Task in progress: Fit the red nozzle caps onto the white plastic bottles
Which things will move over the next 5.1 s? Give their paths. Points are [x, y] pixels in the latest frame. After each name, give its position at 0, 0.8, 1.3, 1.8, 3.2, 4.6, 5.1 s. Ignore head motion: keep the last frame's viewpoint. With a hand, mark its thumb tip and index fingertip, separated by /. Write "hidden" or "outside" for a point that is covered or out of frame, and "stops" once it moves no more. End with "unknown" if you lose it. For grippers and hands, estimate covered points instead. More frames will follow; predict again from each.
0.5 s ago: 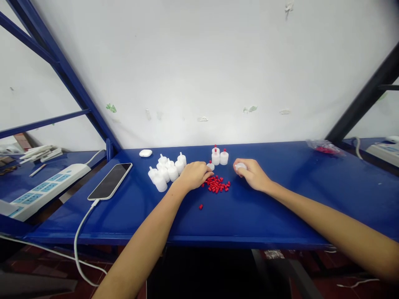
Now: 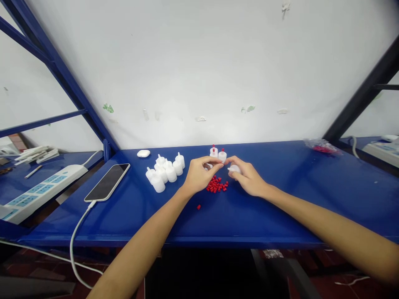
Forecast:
left hand: [223, 164]/[223, 164] [228, 176]/[235, 166] [225, 169]/[226, 167] [207, 160]/[210, 158] [211, 160]/[215, 153] [228, 171]/[230, 171] [229, 177]/[232, 175]
right hand: [230, 172]/[225, 168] [227, 173]/[225, 179] [229, 169]/[228, 174] [233, 160]/[228, 166] [230, 164]/[226, 169] [231, 166]/[229, 170] [231, 173]/[231, 169]

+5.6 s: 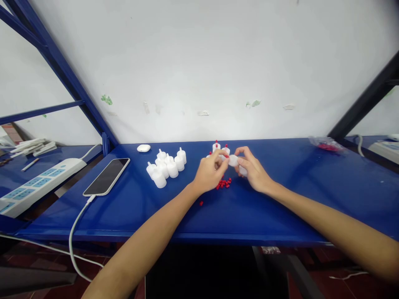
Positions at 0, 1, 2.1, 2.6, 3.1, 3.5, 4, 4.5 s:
white plastic bottle: [233, 160] [211, 159] [212, 156] stops
white plastic bottle: [180, 163] [180, 163] [199, 166] [231, 165] [236, 171] [235, 171] [241, 165] [240, 165]
red nozzle cap: [227, 157] [210, 151] stops
left hand: [227, 160]/[227, 158] [206, 148]/[205, 142] [201, 170]/[202, 160] [236, 171]/[239, 156] [242, 177]/[250, 153] [241, 175]/[253, 154] [220, 165]/[223, 165] [224, 177]/[224, 178]
right hand: [236, 160]/[236, 158] [234, 166]/[228, 167] [234, 163]/[229, 165] [237, 160]/[223, 161] [231, 166]/[222, 162] [232, 163]/[222, 160] [238, 156]/[227, 156] [235, 156]/[229, 160]

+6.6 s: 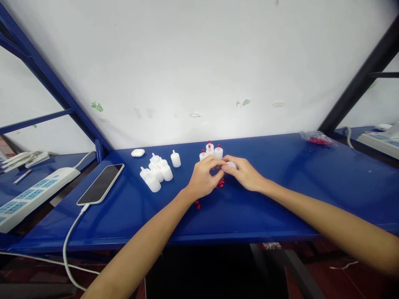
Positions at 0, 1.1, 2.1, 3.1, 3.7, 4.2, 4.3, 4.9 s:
white plastic bottle: [231, 166] [231, 157] [228, 163] [226, 166] [226, 166] [235, 165] [234, 166] [228, 167]
red nozzle cap: [224, 165] hidden [212, 160] hidden hidden hidden hidden hidden
left hand: [224, 168]/[228, 167] [211, 161]/[212, 154] [209, 173]/[214, 176] [221, 163]/[219, 162] [221, 164]/[226, 163] [226, 171]/[225, 168] stops
right hand: [221, 166]/[222, 170] [229, 161]/[228, 158] [226, 168]/[222, 164] [225, 171]/[222, 169] [224, 169]/[222, 170] [224, 163]/[230, 173] [224, 164]/[232, 174] [221, 165]/[227, 173]

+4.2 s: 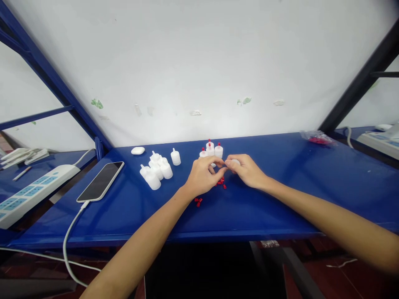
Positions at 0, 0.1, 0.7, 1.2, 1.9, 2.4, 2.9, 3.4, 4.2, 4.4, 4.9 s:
white plastic bottle: [234, 164] [234, 164] [227, 166] [231, 165] [232, 157] [230, 160] [227, 165] [229, 168] [222, 155] [212, 151] [214, 158]
red nozzle cap: [221, 162] [221, 162] [221, 163] [209, 154] [212, 156] [212, 155] [212, 155] [212, 155] [212, 155] [212, 155] hidden
red nozzle cap: hidden hidden hidden [224, 186] [224, 186] [224, 185] [224, 173] [223, 168] [214, 152] [208, 144] [210, 148]
left hand: [226, 169]/[225, 166] [226, 168]/[225, 167] [223, 168]/[226, 165] [209, 157]/[210, 155] [216, 162]/[210, 171] [224, 188]/[225, 186] [226, 176]/[226, 174] [225, 170]/[224, 169] [216, 156]/[216, 154] [208, 149]/[209, 145] [213, 161]/[215, 158]
right hand: [224, 161]/[229, 172] [224, 162]/[231, 172] [221, 163]/[227, 172] [226, 158]/[229, 167] [231, 160]/[226, 158] [228, 162]/[222, 161] [226, 166]/[221, 169] [226, 169]/[227, 174] [227, 159]/[224, 161] [229, 155]/[225, 157] [231, 158]/[226, 155]

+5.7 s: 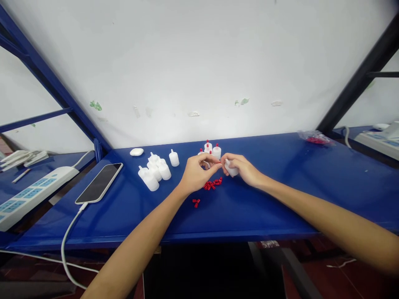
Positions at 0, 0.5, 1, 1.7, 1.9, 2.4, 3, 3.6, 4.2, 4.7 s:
white plastic bottle: [232, 169] [226, 164] [228, 165] [229, 165] [230, 164] [234, 167] [219, 167] [217, 169] stops
red nozzle cap: hidden hidden hidden hidden hidden hidden hidden hidden [218, 155] [223, 162]
left hand: [221, 164]/[221, 162] [222, 162]/[223, 159] [224, 164]/[225, 163] [226, 165]/[225, 164] [226, 164]/[226, 163] [230, 171]/[232, 168] [219, 164]/[219, 163] [211, 175]/[208, 176] [218, 157]/[219, 155] [225, 163]/[226, 162]
right hand: [228, 166]/[223, 167] [223, 165]/[222, 169] [220, 165]/[221, 170] [221, 165]/[222, 170] [224, 164]/[225, 171] [221, 166]/[229, 176] [231, 158]/[229, 161] [234, 157]/[232, 158] [224, 167]/[230, 171] [222, 169]/[225, 172]

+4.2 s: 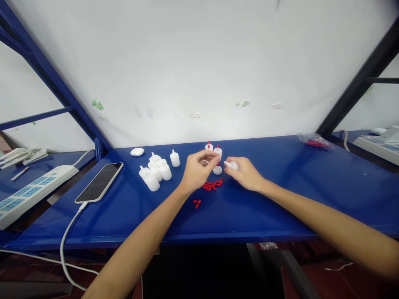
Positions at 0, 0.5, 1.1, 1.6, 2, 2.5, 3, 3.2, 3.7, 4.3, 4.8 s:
white plastic bottle: [175, 159] [175, 159] [175, 159] [175, 159] [175, 159] [177, 156] [178, 153] [183, 155] [222, 170] [233, 171] [233, 165]
red nozzle cap: [219, 156] [225, 163] [219, 158] [214, 155] [217, 161] [221, 157] stops
left hand: [220, 158]/[220, 156] [226, 164]/[227, 163] [229, 172]/[233, 173] [218, 158]/[218, 157] [217, 163]/[218, 159] [191, 154]/[188, 141] [186, 159]/[186, 143] [187, 160]/[192, 147] [228, 174]/[230, 161] [237, 178]/[242, 150] [215, 173]/[215, 172]
right hand: [225, 168]/[230, 172] [223, 170]/[225, 173] [223, 168]/[230, 179] [229, 157]/[224, 158] [224, 171]/[222, 169] [224, 171]/[218, 167] [226, 171]/[220, 167] [225, 165]/[221, 168] [222, 176]/[219, 180] [232, 163]/[230, 177] [230, 157]/[223, 159]

